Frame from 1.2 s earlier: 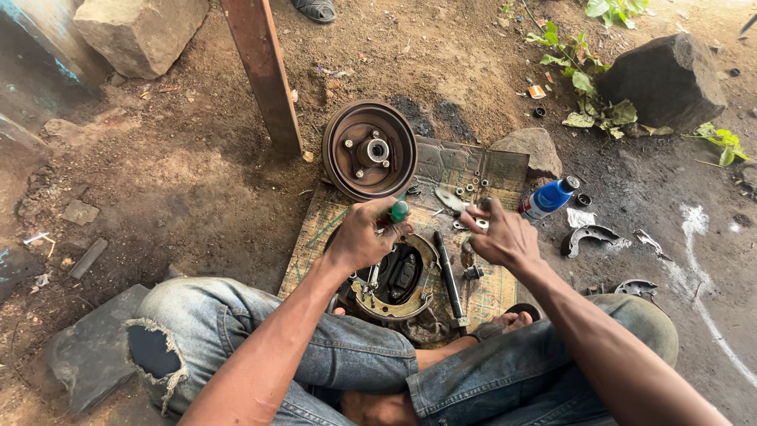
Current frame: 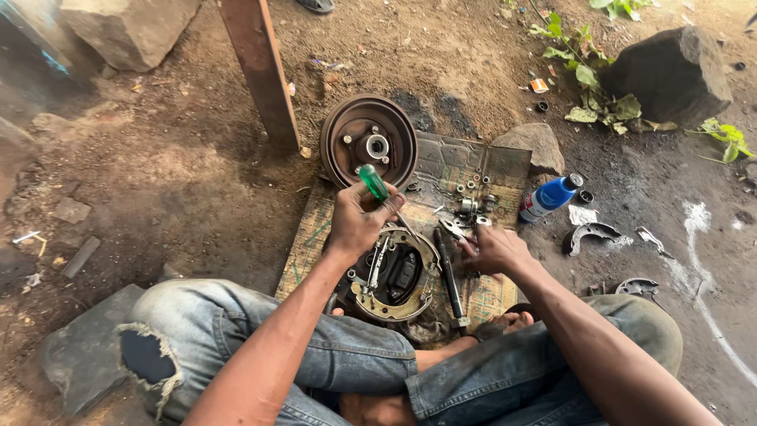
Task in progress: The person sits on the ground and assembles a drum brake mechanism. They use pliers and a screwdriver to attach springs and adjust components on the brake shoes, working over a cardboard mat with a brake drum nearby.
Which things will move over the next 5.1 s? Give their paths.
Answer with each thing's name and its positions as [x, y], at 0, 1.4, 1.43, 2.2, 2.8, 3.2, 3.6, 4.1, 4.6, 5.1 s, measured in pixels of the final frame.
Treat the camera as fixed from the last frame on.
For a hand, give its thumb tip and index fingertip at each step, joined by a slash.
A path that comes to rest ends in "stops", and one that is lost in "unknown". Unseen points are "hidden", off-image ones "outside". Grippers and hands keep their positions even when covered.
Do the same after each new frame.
green-handled screwdriver: [388, 204] [443, 246] stops
red-handled pliers: [464, 237] hidden hidden hidden hidden hidden hidden hidden [471, 263] [471, 263]
brake shoe pair with springs: [395, 276] [399, 230] [399, 227] [409, 218] [412, 217] [412, 218] [408, 226] [409, 228] [436, 210] [459, 206]
round black brake backing plate: [388, 272] [388, 272] [388, 272] [388, 272] [388, 272] [388, 272] [388, 272] [388, 272] [367, 263] [367, 232]
left hand: [400, 199]/[397, 197] [386, 202]/[385, 221] [381, 195]/[383, 213] [385, 225]/[375, 208] [379, 218]/[378, 199] [396, 214]/[381, 196] [392, 220]/[372, 207] [390, 224]/[375, 206] [356, 257]/[315, 229] [362, 225]/[350, 193]
right hand: [460, 245]/[476, 231] [434, 196]/[427, 212] [436, 194]/[428, 209] [456, 188]/[440, 203] [460, 190]/[445, 205] [453, 193]/[438, 210] [455, 192]/[437, 214] [457, 192]/[445, 218] [488, 175]/[468, 195] [513, 175]/[491, 188]

